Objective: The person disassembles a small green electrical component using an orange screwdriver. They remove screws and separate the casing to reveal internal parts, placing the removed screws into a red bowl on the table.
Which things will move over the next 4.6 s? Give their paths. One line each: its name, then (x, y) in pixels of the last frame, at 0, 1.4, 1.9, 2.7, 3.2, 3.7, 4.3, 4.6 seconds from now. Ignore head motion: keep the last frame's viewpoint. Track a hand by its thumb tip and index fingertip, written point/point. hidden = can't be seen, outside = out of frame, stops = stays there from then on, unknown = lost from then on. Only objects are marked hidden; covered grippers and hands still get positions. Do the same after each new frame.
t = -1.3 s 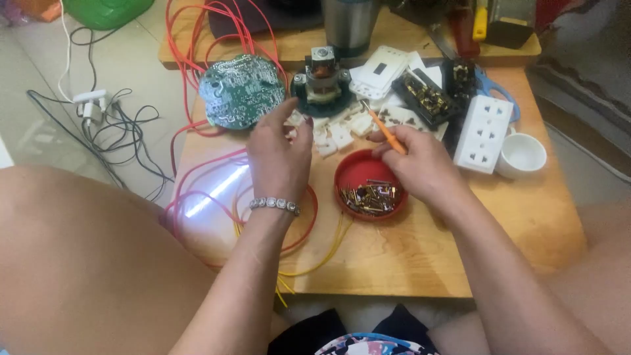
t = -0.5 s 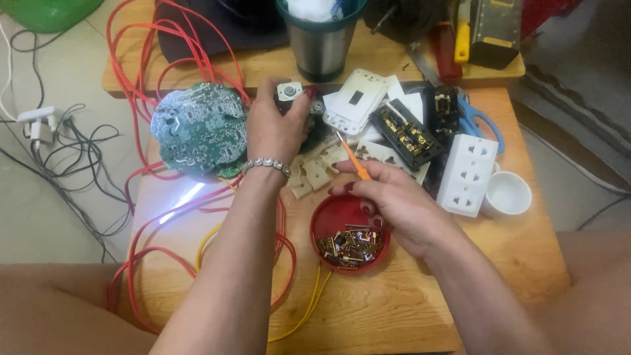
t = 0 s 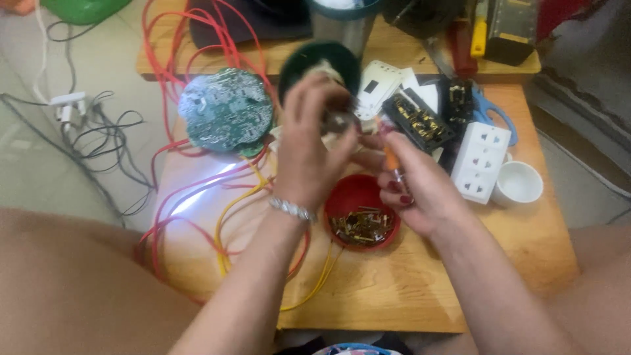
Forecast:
small motor with round green casing: (323, 91) (321, 129) (322, 130) (323, 133) (327, 132) stops
thin orange screwdriver: (392, 161) (380, 160) (379, 157) (383, 159) (384, 162) (383, 163) (379, 164) (377, 159)
left hand: (355, 125)/(344, 95) (332, 121)/(294, 126) (333, 118)/(290, 123) (335, 115)/(296, 121) (346, 125)/(298, 127) (346, 128)/(299, 129) (349, 126)/(300, 128) (345, 130)/(300, 131)
right hand: (382, 127)/(359, 145) (388, 183)/(378, 152) (390, 174)/(377, 150) (387, 176)/(378, 149) (386, 176)/(376, 149) (383, 179)/(374, 152) (386, 165)/(378, 153) (379, 172)/(377, 149)

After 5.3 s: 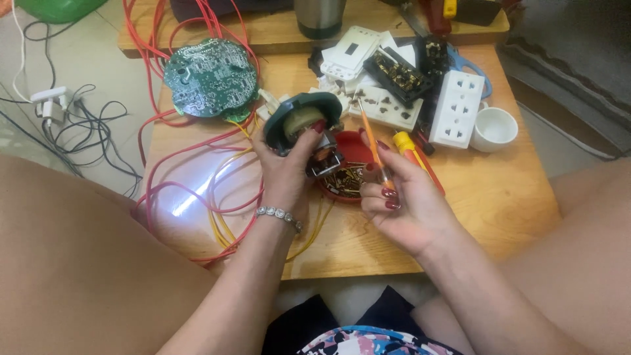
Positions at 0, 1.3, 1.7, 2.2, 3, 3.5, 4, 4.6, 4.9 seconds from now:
small motor with round green casing: (308, 132) (302, 115) (304, 113) (309, 117) (299, 127) (294, 125) stops
thin orange screwdriver: (374, 146) (348, 154) (349, 153) (354, 156) (357, 148) (389, 140) (375, 147) (341, 158) (344, 160)
left hand: (322, 122)/(276, 116) (309, 101)/(269, 106) (312, 104)/(281, 116) (330, 110)/(290, 120) (305, 112)/(300, 128) (300, 122)/(297, 128) (305, 128)/(298, 129) (299, 118)/(297, 128) (294, 110)/(301, 127)
right hand: (377, 142)/(363, 143) (346, 165)/(338, 134) (347, 161)/(337, 136) (353, 167)/(346, 138) (355, 164)/(352, 142) (392, 158)/(387, 134) (376, 166)/(374, 144) (353, 170)/(338, 174) (355, 171)/(342, 179)

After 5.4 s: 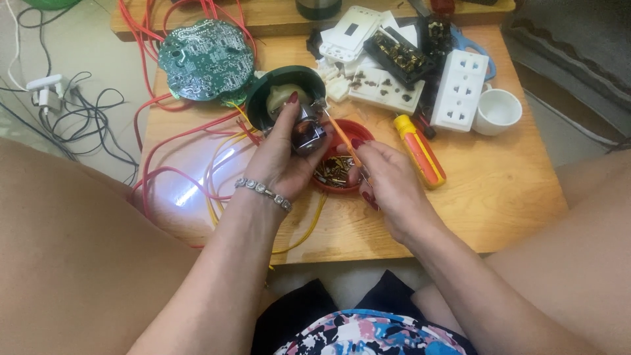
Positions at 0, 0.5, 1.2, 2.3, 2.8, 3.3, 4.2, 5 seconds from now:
thin orange screwdriver: (348, 144) (351, 141) (356, 131) (360, 141) (364, 138) (361, 135) stops
left hand: (295, 94)/(303, 114) (309, 92)/(311, 110) (324, 96)/(318, 108) (311, 97)/(311, 113) (312, 97)/(314, 117) (313, 99)/(311, 117) (319, 104)/(317, 119) (313, 101)/(314, 117)
right hand: (357, 147)/(348, 158) (357, 132)/(364, 156) (355, 145)/(353, 144) (364, 134)/(361, 135) (358, 147)/(358, 133) (355, 144)/(353, 132) (362, 146)/(356, 142) (357, 152)/(354, 129)

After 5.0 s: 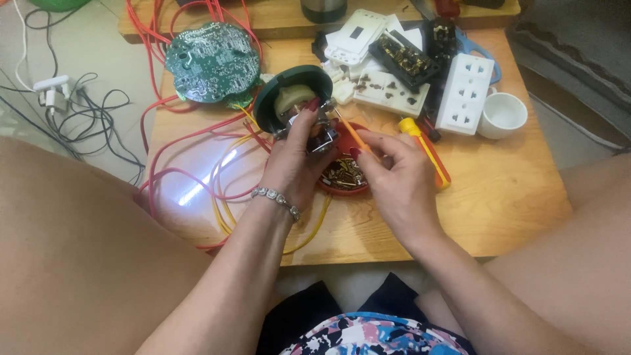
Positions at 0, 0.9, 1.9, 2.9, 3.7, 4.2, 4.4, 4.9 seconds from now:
right hand: (360, 157)/(357, 134) (360, 152)/(356, 141) (359, 156)/(359, 134) (365, 153)/(360, 139) (380, 153)/(371, 138) (374, 153)/(367, 149) (372, 155)/(368, 143) (368, 151)/(363, 140)

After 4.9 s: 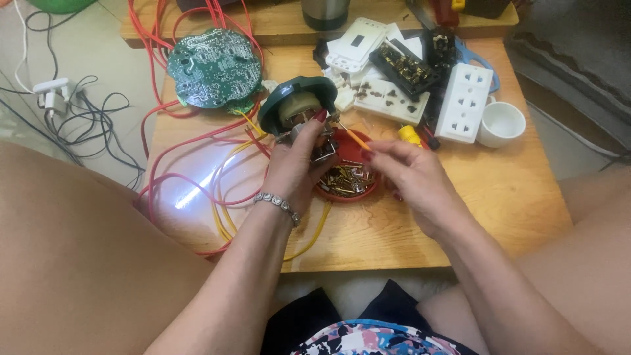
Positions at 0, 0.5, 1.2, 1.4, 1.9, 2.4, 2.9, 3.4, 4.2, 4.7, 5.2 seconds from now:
small motor with round green casing: (303, 116) (303, 116) (300, 116) (301, 116) (301, 117) (299, 117) (304, 112) (302, 119) (327, 118) (316, 122) (317, 120)
thin orange screwdriver: (363, 144) (361, 142) (363, 142) (369, 146) (364, 146) (365, 146) (390, 120) (393, 142) (379, 117) (374, 121) (381, 108)
left hand: (327, 116)/(317, 130) (329, 117)/(318, 129) (327, 114)/(312, 127) (328, 115)/(313, 127) (326, 115)/(317, 129) (323, 114)/(314, 131) (322, 111)/(316, 126) (337, 122)/(318, 135) (340, 111)/(327, 131) (347, 108)/(323, 130) (342, 105)/(325, 130)
right hand: (367, 158)/(363, 146) (374, 159)/(366, 147) (369, 157)/(360, 153) (369, 161)/(365, 148) (371, 153)/(361, 154) (365, 157)/(363, 146) (371, 128)/(371, 143) (375, 165)/(380, 150) (364, 124)/(362, 142) (339, 132)/(351, 136) (363, 108)/(363, 129)

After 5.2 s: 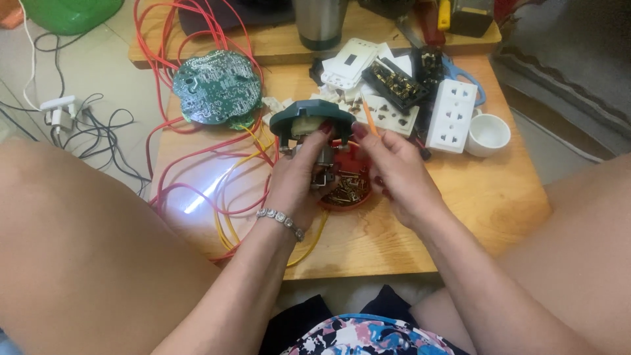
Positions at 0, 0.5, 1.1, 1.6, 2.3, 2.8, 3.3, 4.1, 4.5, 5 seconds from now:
small motor with round green casing: (313, 136) (315, 130) (342, 134) (343, 133) (348, 140) (349, 139) (335, 148) (296, 135) (296, 139) (299, 140)
thin orange screwdriver: (372, 125) (383, 113) (387, 160) (387, 165) (389, 169) (392, 170) (387, 160) (352, 160) (345, 168) (346, 165)
left hand: (336, 123)/(320, 144) (343, 146)/(314, 141) (345, 166)/(320, 126) (352, 166)/(322, 124) (323, 137)/(312, 146) (328, 127)/(337, 157) (311, 127)/(340, 156) (288, 124)/(305, 135) (307, 130)/(309, 142) (302, 129)/(311, 147)
right hand: (355, 125)/(356, 144) (373, 112)/(367, 130) (376, 110)/(359, 137) (375, 112)/(364, 136) (393, 121)/(367, 148) (395, 119)/(365, 147) (382, 117)/(361, 141) (363, 177)/(348, 160) (354, 178)/(339, 171) (355, 178)/(340, 169)

